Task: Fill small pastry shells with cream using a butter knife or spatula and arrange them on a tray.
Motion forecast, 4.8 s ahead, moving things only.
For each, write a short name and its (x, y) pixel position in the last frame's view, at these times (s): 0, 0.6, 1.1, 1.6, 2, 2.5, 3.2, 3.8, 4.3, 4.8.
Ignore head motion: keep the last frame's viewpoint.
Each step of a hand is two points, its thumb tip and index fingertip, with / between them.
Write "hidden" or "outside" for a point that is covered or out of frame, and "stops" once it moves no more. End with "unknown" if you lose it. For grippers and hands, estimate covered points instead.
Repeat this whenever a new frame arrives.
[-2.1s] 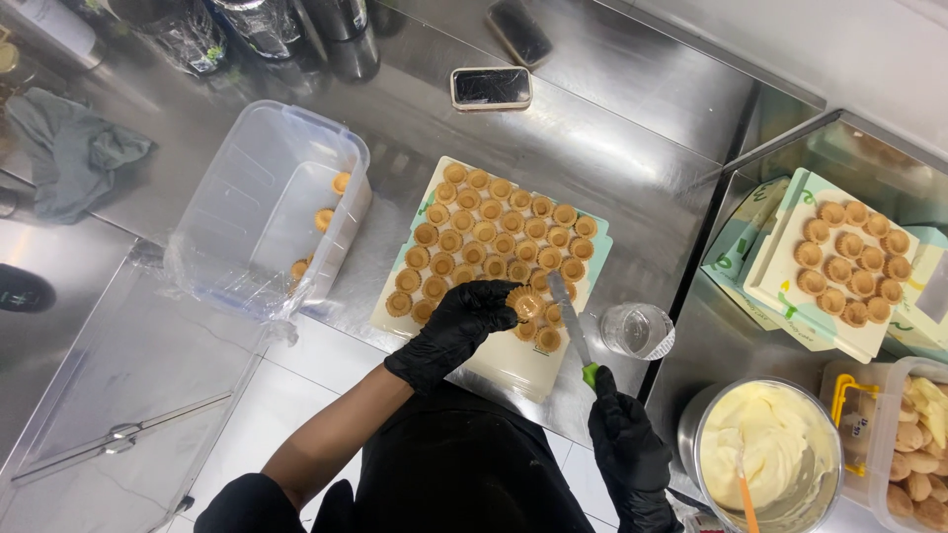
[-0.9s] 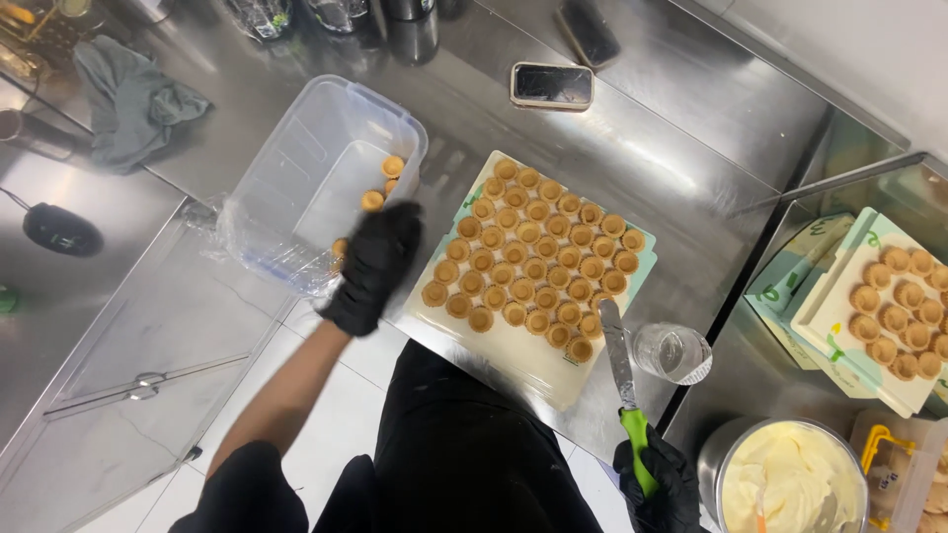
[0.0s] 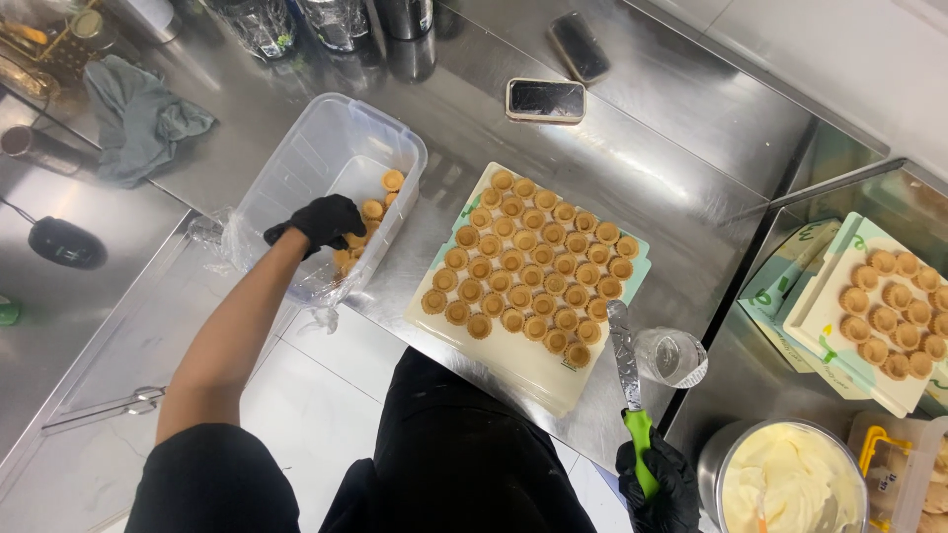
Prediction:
green-handled spatula: (633, 397) (561, 338) (577, 375) (595, 384) (677, 421) (667, 421) (687, 408) (684, 398) (682, 374) (688, 387)
small pastry shell: (355, 240) (527, 270) (541, 276) (556, 285) (510, 341) (499, 336) stops
small pastry shell: hidden hidden hidden hidden hidden hidden (369, 207) (376, 134) (489, 217) (587, 304)
left hand: (362, 231)/(359, 228) (510, 281)/(521, 249) (519, 290)/(525, 260) (533, 300)/(538, 269) (503, 366)/(516, 353) (489, 363)/(503, 349) (369, 207)/(358, 187) (375, 140)/(373, 139) (477, 222)/(482, 221) (567, 307)/(572, 306)
right hand: (650, 455)/(632, 424) (574, 408)/(583, 366) (613, 446)/(615, 406) (630, 431)/(602, 419) (701, 474)/(663, 447) (688, 472)/(663, 442) (706, 462)/(668, 436) (706, 440)/(693, 432) (697, 411)/(673, 390) (693, 419)/(686, 405)

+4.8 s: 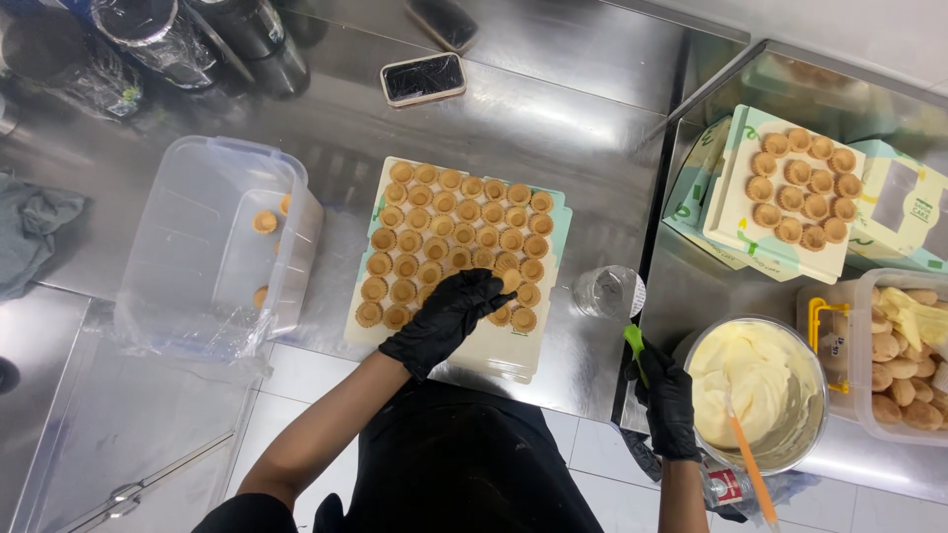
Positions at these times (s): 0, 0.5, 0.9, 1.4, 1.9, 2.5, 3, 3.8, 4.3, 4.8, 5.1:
green-handled spatula: (633, 326) (642, 366) (640, 369) (633, 354) (637, 348) (636, 349) (650, 352) (525, 320) (532, 319) (597, 333) (606, 339)
small pastry shell: (507, 278) (601, 289) (634, 299) (623, 301) (599, 337) (473, 333) stops
small pastry shell: hidden hidden hidden hidden hidden hidden hidden (450, 255) (484, 283) (509, 343) (501, 337)
left hand: (490, 286)/(495, 283) (588, 292)/(596, 292) (623, 309)/(627, 304) (617, 304)/(621, 304) (583, 351)/(590, 334) (465, 357)/(472, 336) (287, 206)/(283, 191) (426, 265)/(435, 261) (471, 292)/(477, 287) (501, 356)/(509, 343) (494, 351)/(492, 344)
right hand: (643, 355)/(635, 343) (663, 427)/(663, 399) (641, 422)/(659, 391) (628, 406)/(650, 375) (640, 391)/(647, 370) (654, 386)/(643, 377) (669, 387)/(651, 376) (561, 394)/(561, 361) (559, 391)/(559, 352) (618, 402)/(619, 374) (626, 407)/(625, 378)

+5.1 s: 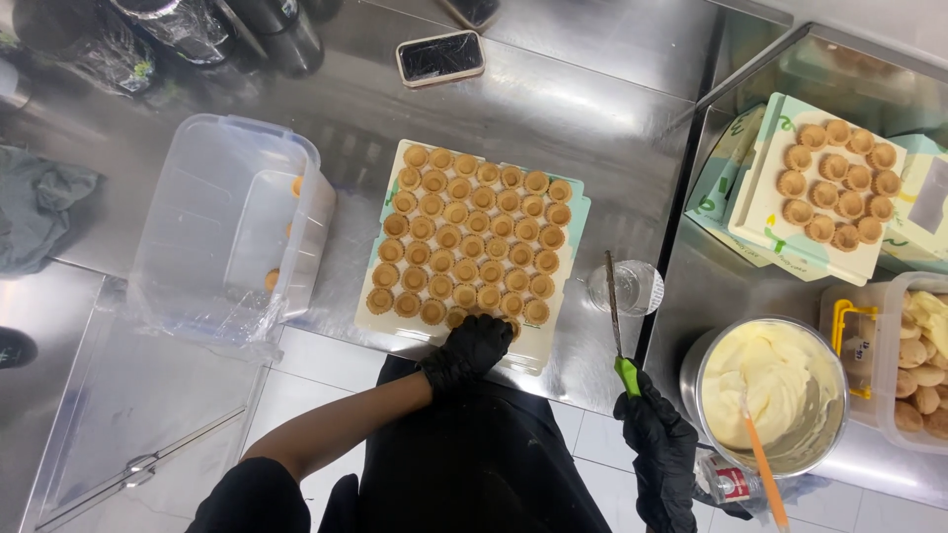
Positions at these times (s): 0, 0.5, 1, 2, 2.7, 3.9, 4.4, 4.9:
green-handled spatula: (618, 333) (694, 366) (697, 352) (512, 322) (668, 351) (611, 332) stops
cream and teal cardboard tray: (471, 252) (471, 252) (471, 252) (471, 252) (471, 252) (470, 252) (459, 259) (423, 165)
small pastry shell: (432, 311) (432, 311) (432, 311) (432, 311) (432, 311) (432, 311) (429, 295) (365, 285)
small pastry shell: (456, 317) (456, 317) (456, 317) (456, 317) (456, 317) (456, 317) (459, 303) (412, 286)
small pastry shell: (478, 329) (478, 329) (478, 329) (478, 329) (478, 329) (478, 329) (486, 311) (450, 284)
small pastry shell: (510, 327) (505, 334) (505, 334) (505, 334) (505, 334) (505, 334) (518, 315) (505, 280)
small pastry shell: hidden hidden hidden (479, 253) (546, 340) (528, 335) (552, 322) (561, 275)
left hand: (502, 341)/(500, 333) (300, 196)/(296, 171) (310, 222)/(317, 209) (463, 267)/(473, 256) (541, 355)/(553, 336) (378, 289)/(357, 264) (341, 304)/(350, 291) (248, 326)/(254, 294)
right hand: (636, 405)/(636, 375) (712, 407)/(680, 383) (714, 400)/(690, 376) (557, 399)/(556, 354) (688, 385)/(665, 368) (540, 364)/(546, 339) (559, 351)/(555, 333) unknown

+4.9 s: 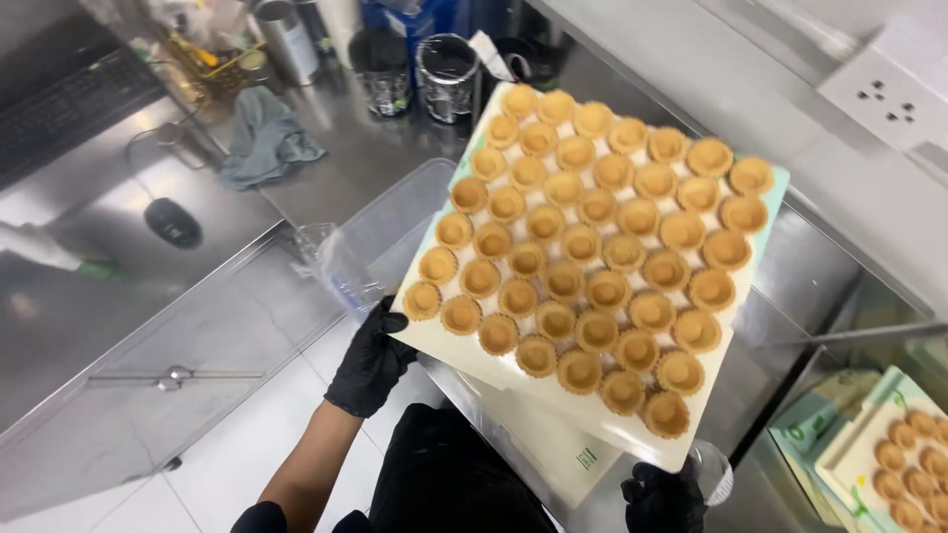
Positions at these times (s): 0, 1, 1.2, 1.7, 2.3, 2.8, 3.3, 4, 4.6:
green-handled spatula: (708, 491) (708, 491) (708, 491) (708, 491) (708, 491) (744, 496) (706, 509) outside outside
cream and teal cardboard tray: (585, 266) (285, 174) (308, 188) (320, 174) stops
small pastry shell: (498, 335) (301, 220) (327, 228) (355, 211) (355, 211) hidden hidden hidden hidden
small pastry shell: (536, 355) (325, 208) (349, 216) (373, 198) (373, 198) hidden hidden hidden hidden
small pastry shell: (579, 372) (349, 195) (369, 204) (393, 189) stops
small pastry shell: (622, 392) (369, 185) (385, 194) (409, 178) stops
small pastry shell: (665, 415) (386, 174) (401, 186) (425, 167) stops
small pastry shell: hidden hidden hidden hidden hidden (540, 228) (621, 413) (693, 468) (704, 527)
left hand: (401, 319)/(411, 296) (248, 271)/(241, 258) (282, 276)/(278, 266) (301, 271)/(284, 257) (478, 239)/(479, 237) (532, 253)/(531, 233) (613, 427)/(622, 418) (689, 477)/(698, 472) outside

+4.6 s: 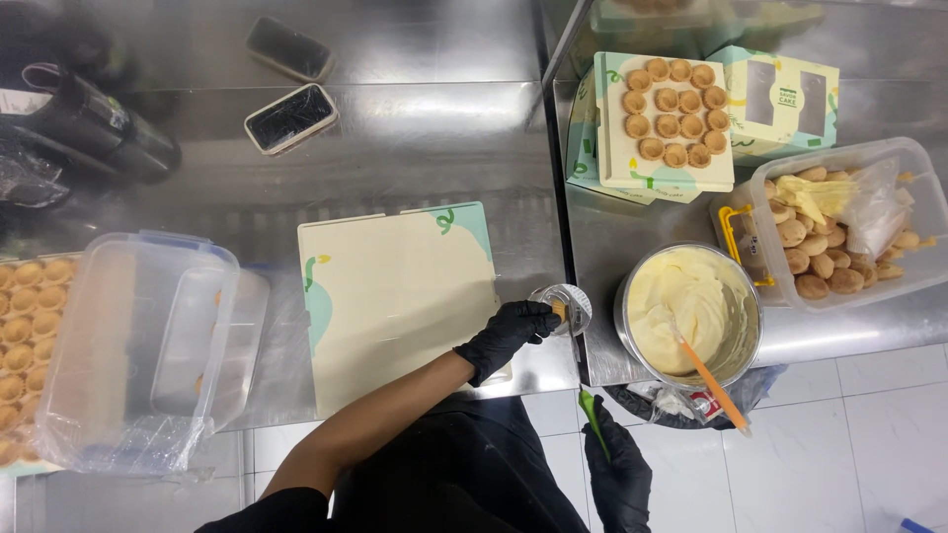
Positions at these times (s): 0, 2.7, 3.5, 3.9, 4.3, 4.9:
green-handled spatula: (582, 382) hidden (423, 324) (464, 317) (498, 307) (494, 313)
small pastry shell: (558, 309) (313, 236) stops
small pastry shell: hidden (168, 275) (351, 271) (354, 263) (363, 259) (347, 228)
left hand: (553, 319)/(556, 320) (185, 287)/(170, 271) (351, 300)/(338, 256) (353, 288)/(351, 259) (362, 275)/(363, 260) (359, 260)/(346, 230)

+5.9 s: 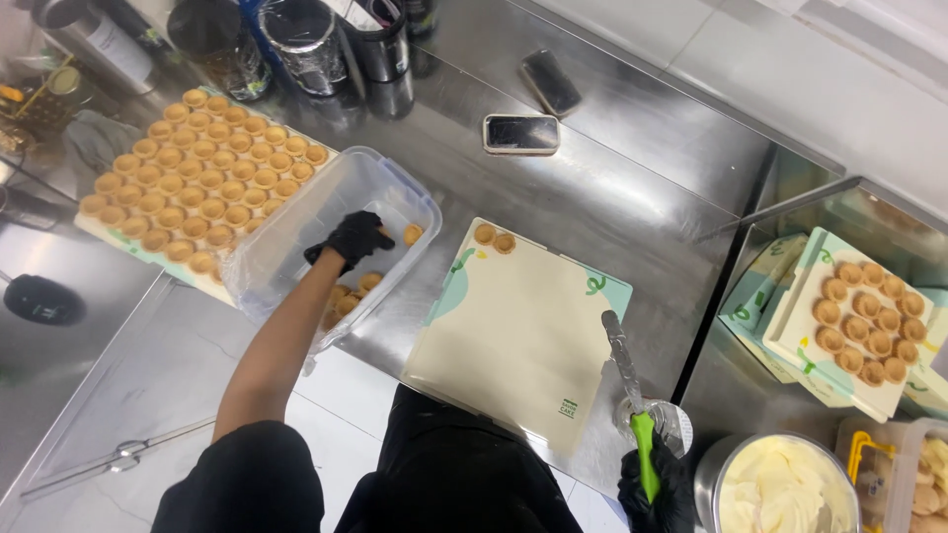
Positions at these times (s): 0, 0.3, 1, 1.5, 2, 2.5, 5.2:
green-handled spatula: (684, 482) (705, 506) (659, 464) (674, 512) (658, 500) (658, 499) hidden
small pastry shell: (384, 232) (396, 185) (643, 419) (647, 412) (669, 428) (680, 448) (536, 254)
left hand: (393, 244)/(384, 234) (406, 207)/(404, 199) (643, 432)/(646, 427) (644, 424)/(650, 419) (668, 440)/(666, 442) (662, 447)/(671, 445) (453, 228)/(472, 229)

